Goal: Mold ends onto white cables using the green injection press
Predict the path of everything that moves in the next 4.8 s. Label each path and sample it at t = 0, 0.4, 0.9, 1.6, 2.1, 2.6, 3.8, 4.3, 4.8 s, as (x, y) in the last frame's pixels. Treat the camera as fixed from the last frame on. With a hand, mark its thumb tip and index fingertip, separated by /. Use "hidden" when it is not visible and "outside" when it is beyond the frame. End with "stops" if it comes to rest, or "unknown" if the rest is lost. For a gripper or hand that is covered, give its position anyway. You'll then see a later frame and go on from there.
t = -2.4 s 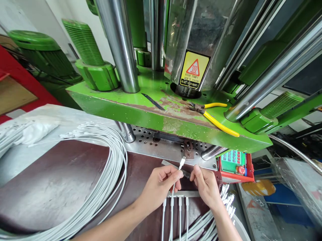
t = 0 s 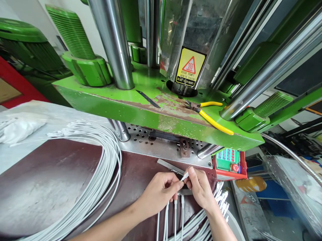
white cable with connector: (184, 178) (183, 179) (183, 176) (184, 180) (184, 181) (177, 168) (180, 173) (168, 163) (170, 165)
left hand: (185, 182)/(179, 195) (185, 181)/(178, 195) (184, 180)/(178, 193) (186, 183)/(179, 196) (186, 184)/(179, 199) (178, 172)/(174, 186) (181, 177)/(175, 190) (171, 166)/(169, 176) (173, 170)/(171, 179)
right hand: (187, 169)/(187, 184) (185, 170)/(187, 184) (195, 162)/(188, 170) (186, 174)/(186, 183) (186, 172)/(189, 185) (193, 163)/(189, 172) (192, 163)/(189, 175) (191, 162)/(187, 171) (190, 161)/(187, 173)

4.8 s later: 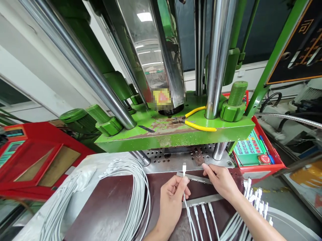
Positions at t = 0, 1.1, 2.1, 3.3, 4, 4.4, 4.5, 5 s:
white cable with connector: (184, 174) (191, 178) (195, 180) (199, 184) stops
left hand: (187, 178)/(189, 187) (196, 184)/(194, 186) (196, 184)/(198, 192) (200, 190)/(198, 199) stops
right hand: (203, 165)/(206, 178) (203, 164)/(205, 177) (204, 165)/(206, 177) (200, 171)/(203, 188) (201, 172)/(208, 190) (196, 177)/(207, 189) (200, 174)/(206, 189) (199, 175)/(208, 189)

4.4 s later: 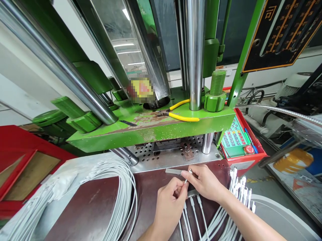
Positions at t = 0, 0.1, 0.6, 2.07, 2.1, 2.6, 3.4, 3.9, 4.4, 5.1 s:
white cable with connector: (186, 181) (187, 180) (187, 179) (169, 168) (169, 168) (172, 168) (169, 171) (167, 169) (166, 168) (175, 172)
left hand: (187, 184)/(185, 196) (187, 184)/(186, 194) (187, 183)/(185, 195) (171, 171)/(171, 179) (171, 171)/(171, 180) (173, 171)/(178, 179) (169, 172)/(169, 184) (166, 170)/(164, 184) (166, 170)/(164, 182) (178, 176)/(175, 185)
right hand: (184, 171)/(195, 182) (187, 167)/(194, 182) (186, 168)/(196, 181) (192, 161)/(197, 177) stops

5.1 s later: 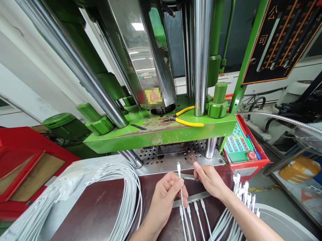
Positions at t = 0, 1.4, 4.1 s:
white cable with connector: (180, 174) (180, 172) (168, 182)
left hand: (183, 177)/(180, 187) (182, 175)/(181, 184) (175, 186)/(168, 193)
right hand: (194, 163)/(198, 180) (194, 163)/(197, 180) (195, 164)/(195, 172)

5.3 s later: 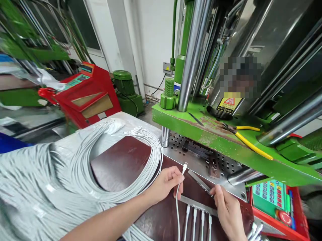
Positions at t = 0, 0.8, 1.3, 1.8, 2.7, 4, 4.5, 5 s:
white cable with connector: (183, 172) (184, 171) (183, 171) (183, 171) (183, 170) (183, 170) (189, 176) (209, 177)
yellow-handled cutting pliers: (241, 135) (241, 135) (241, 135) (241, 135) (242, 134) hidden hidden (236, 230)
left hand: (185, 175)/(181, 181) (185, 174)/(181, 181) (185, 174)/(180, 181) (185, 173)/(180, 180) (185, 173)/(181, 182) (185, 176)/(181, 182) (193, 181)/(188, 187) (215, 185)/(206, 189)
right hand: (217, 188)/(213, 198) (216, 187)/(212, 198) (216, 187)/(212, 198) (216, 187)/(212, 198) (248, 147)/(249, 140) unknown

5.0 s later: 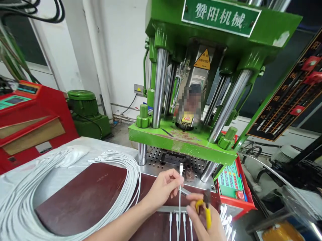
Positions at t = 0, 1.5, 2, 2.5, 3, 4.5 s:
white cable with connector: (181, 174) (171, 174) (170, 171) stops
yellow-handled cutting pliers: (205, 210) (182, 185) (176, 190) stops
left hand: (185, 177)/(180, 185) (171, 170)/(173, 173) (170, 170)/(172, 171) (169, 170)/(173, 170) (169, 170)/(173, 173) (170, 170)/(174, 170)
right hand: (188, 207)/(187, 203) (175, 193)/(173, 181) (177, 192)/(179, 173) (174, 193)/(180, 172) (173, 192)/(179, 172) (179, 191)/(180, 172)

